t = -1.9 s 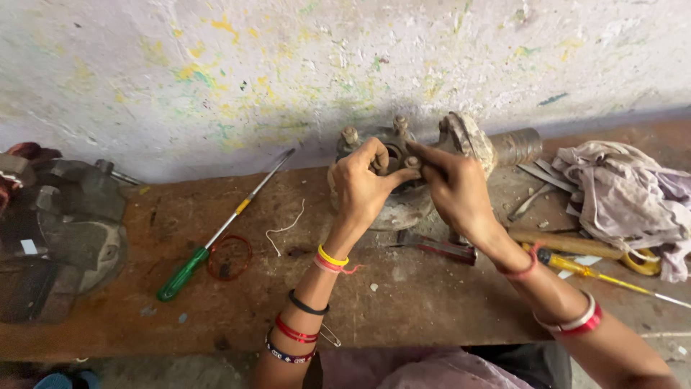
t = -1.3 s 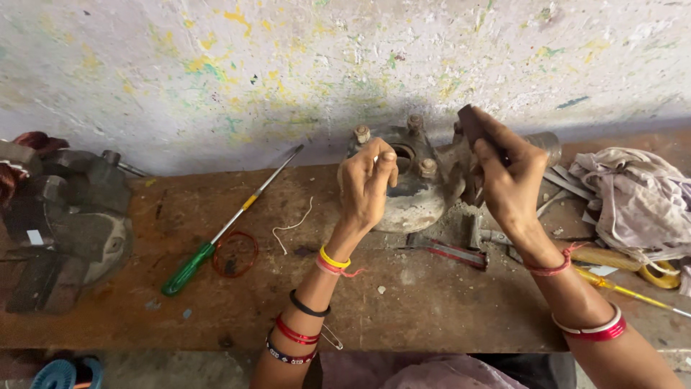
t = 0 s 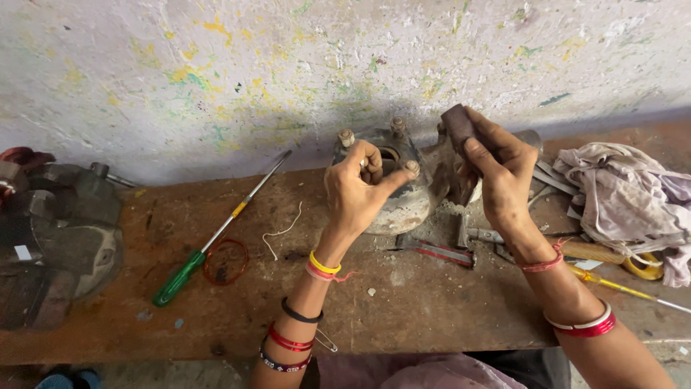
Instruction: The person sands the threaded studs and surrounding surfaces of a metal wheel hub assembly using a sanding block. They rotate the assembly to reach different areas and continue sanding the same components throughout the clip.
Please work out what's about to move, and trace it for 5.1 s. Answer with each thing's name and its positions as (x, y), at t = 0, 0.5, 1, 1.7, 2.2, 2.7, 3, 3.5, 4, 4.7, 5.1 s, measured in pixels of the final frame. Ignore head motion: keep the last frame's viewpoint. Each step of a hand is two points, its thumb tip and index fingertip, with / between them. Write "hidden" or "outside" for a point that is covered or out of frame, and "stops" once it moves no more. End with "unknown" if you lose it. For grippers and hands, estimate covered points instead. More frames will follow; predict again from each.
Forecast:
folded sandpaper, brown with green backing: (461, 131) (425, 172) (415, 162) (419, 167) (421, 175) (415, 184) (430, 172) (441, 174) (426, 192) stops
left hand: (410, 171)/(378, 168) (408, 176)/(396, 159) (405, 178)/(396, 164) stops
right hand: (468, 143)/(468, 113) (429, 178)/(415, 152) (427, 181)/(411, 151) (426, 185)/(417, 158) (428, 191)/(412, 165) (417, 191)/(400, 161) (428, 182)/(418, 151) (436, 192)/(435, 164) (421, 197)/(418, 157) (426, 210)/(422, 169) (421, 203)/(415, 157)

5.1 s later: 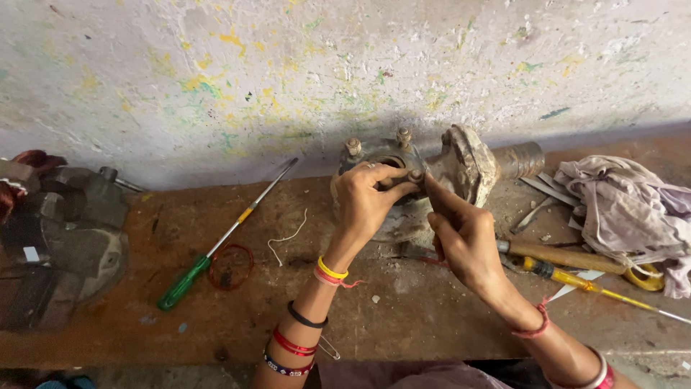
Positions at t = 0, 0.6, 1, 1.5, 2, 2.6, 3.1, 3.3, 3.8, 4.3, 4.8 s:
folded sandpaper, brown with green backing: (436, 194) (425, 175) (413, 168) (424, 159) (430, 174) (439, 177) (437, 167) (440, 174) (436, 177) (436, 177) (439, 168)
right hand: (432, 207)/(427, 162) (432, 196)/(421, 159) (429, 195)/(408, 154) (428, 183)/(414, 147) (440, 194)/(424, 157) (440, 202)/(431, 160) (438, 189)/(430, 158) (435, 193)/(424, 172) (434, 190)/(423, 171) (434, 197)/(430, 166) (449, 175)/(430, 176)

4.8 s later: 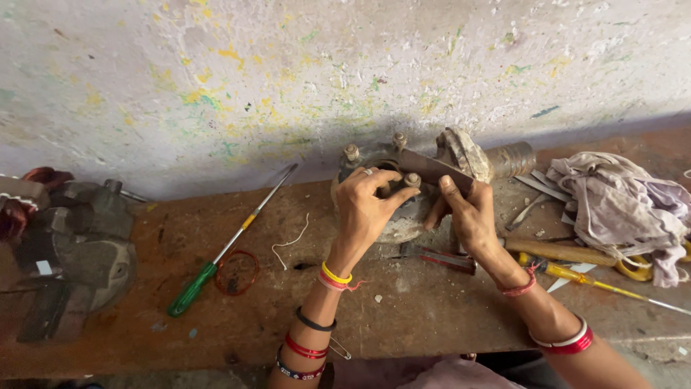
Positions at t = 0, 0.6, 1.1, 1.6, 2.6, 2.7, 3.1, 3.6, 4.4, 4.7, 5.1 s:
folded sandpaper, brown with green backing: (433, 170) (428, 176) (429, 182) (422, 174) (428, 182) (410, 167) (416, 164) (403, 185) (380, 194) (386, 183) (383, 182)
left hand: (414, 190)/(397, 179) (411, 187)/(396, 175) (410, 186)/(399, 172) (409, 185)/(400, 173) (407, 185)/(399, 174) (404, 186)/(397, 176) (404, 182)/(391, 172) (362, 202)/(355, 181) (361, 196)/(354, 186) (285, 166)/(305, 150) (365, 193)/(352, 184)
right hand: (442, 177)/(424, 178) (427, 194)/(420, 181) (429, 193)/(423, 175) (427, 195)/(422, 170) (426, 191)/(422, 165) (417, 183)/(415, 190) (423, 180)/(414, 192) (412, 203)/(401, 191) (375, 204)/(370, 185) (393, 189)/(379, 186) (390, 194)/(381, 187)

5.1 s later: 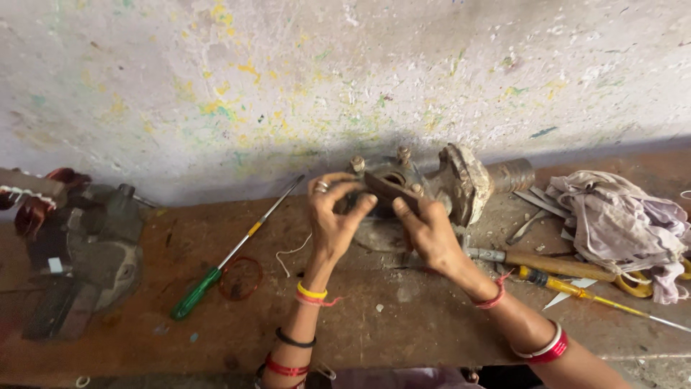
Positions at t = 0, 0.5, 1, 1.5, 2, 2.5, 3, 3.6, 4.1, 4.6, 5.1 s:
folded sandpaper, brown with green backing: (390, 191) (394, 196) (397, 199) (396, 198) (396, 198) (393, 196) (397, 197) (362, 198) (367, 200) (360, 193) (366, 199)
left hand: (373, 201)/(360, 192) (379, 203)/(366, 194) (381, 204)/(360, 189) (374, 203)/(361, 195) (371, 205)/(354, 185) (372, 203)/(354, 176) (375, 212)/(361, 198) stops
right hand: (396, 203)/(388, 196) (400, 209)/(388, 191) (402, 208)/(390, 195) (403, 208)/(391, 195) (403, 209)/(390, 193) (402, 208)/(389, 200) (404, 207)/(391, 203) (382, 217)/(358, 186) (381, 227)/(362, 187) (369, 224)/(358, 189) (387, 229)/(364, 194)

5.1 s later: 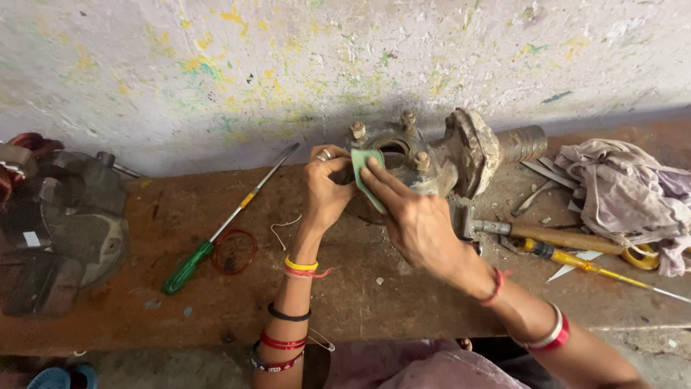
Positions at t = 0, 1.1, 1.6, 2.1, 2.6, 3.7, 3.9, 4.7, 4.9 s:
folded sandpaper, brown with green backing: (368, 174) (366, 166) (393, 155) (380, 162) (387, 175) (385, 167) (391, 181) (369, 169) (361, 164)
right hand: (390, 206)/(366, 168) (377, 197)/(365, 164) (396, 169)/(388, 155) (383, 176)/(377, 190) (384, 183)/(377, 163) (386, 185)/(383, 185) (389, 191)/(379, 167) (379, 190)/(369, 160) (374, 186)/(362, 158)

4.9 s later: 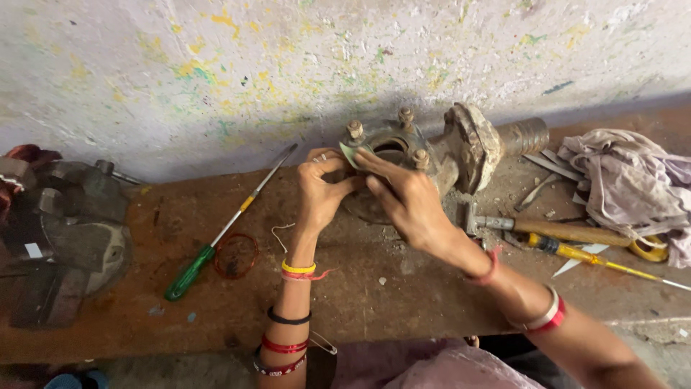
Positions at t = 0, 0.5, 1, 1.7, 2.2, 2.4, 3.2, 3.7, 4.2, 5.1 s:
folded sandpaper, brown with green backing: (357, 161) (352, 163) (351, 166) (363, 168) (357, 165) (371, 179) (389, 145) (370, 157) (361, 160) (400, 174)
right hand: (371, 183)/(358, 155) (365, 194)/(351, 160) (373, 199)/(347, 158) (376, 209)/(364, 169) (364, 195)/(355, 156) (386, 212)/(362, 166) (392, 150)/(381, 127) (375, 176)/(365, 156) (373, 184)/(359, 154) (407, 181)/(392, 188)

